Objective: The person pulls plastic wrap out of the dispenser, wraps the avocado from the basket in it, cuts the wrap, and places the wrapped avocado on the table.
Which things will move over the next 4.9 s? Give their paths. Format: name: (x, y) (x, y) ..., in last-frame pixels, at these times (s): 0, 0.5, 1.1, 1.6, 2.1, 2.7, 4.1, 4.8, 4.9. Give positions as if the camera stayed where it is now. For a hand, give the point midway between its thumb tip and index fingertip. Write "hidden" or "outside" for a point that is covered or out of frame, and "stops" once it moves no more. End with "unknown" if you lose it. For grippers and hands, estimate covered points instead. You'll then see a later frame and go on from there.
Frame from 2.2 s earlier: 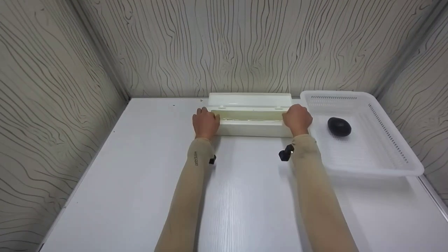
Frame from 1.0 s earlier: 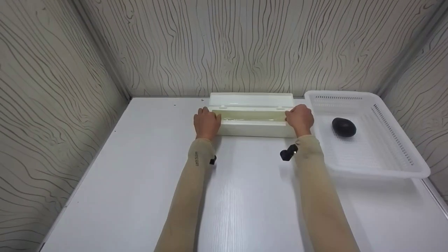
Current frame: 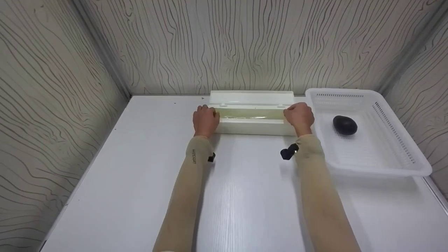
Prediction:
left hand: (221, 119) (227, 119) (246, 120) (249, 121) (244, 118) (244, 119) (238, 121) (236, 120) (234, 119)

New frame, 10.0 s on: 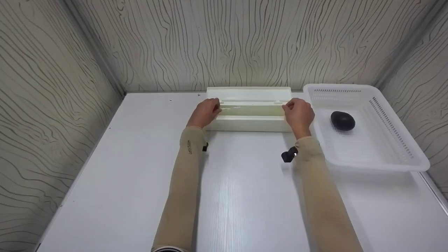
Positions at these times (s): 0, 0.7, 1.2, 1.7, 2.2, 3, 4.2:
clear plastic wrap: (251, 109) (251, 108) (251, 108) (252, 107) (251, 107) (251, 104) (252, 100)
left hand: (226, 116) (226, 115) (225, 113) (226, 113) (223, 112) (221, 104) (222, 96)
right hand: (291, 112) (291, 112) (291, 111) (292, 108) (292, 108) (294, 102) (297, 95)

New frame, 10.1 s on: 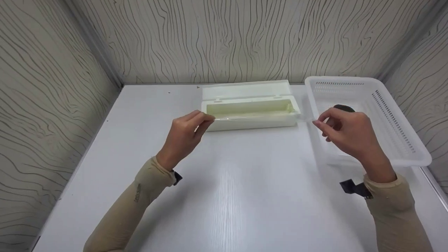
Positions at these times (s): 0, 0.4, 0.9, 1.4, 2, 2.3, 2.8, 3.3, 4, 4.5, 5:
clear plastic wrap: (259, 118) (258, 128) (258, 139) (258, 143) (257, 144) (256, 144) (256, 145) stops
left hand: (218, 129) (219, 148) (221, 171) (218, 179) (223, 180) (222, 180) (220, 182) (224, 180) (213, 121) (212, 118) (211, 118)
right hand: (323, 131) (321, 149) (317, 163) (312, 171) (308, 174) (305, 175) (305, 170) (297, 144) (304, 127) (307, 117) (302, 115)

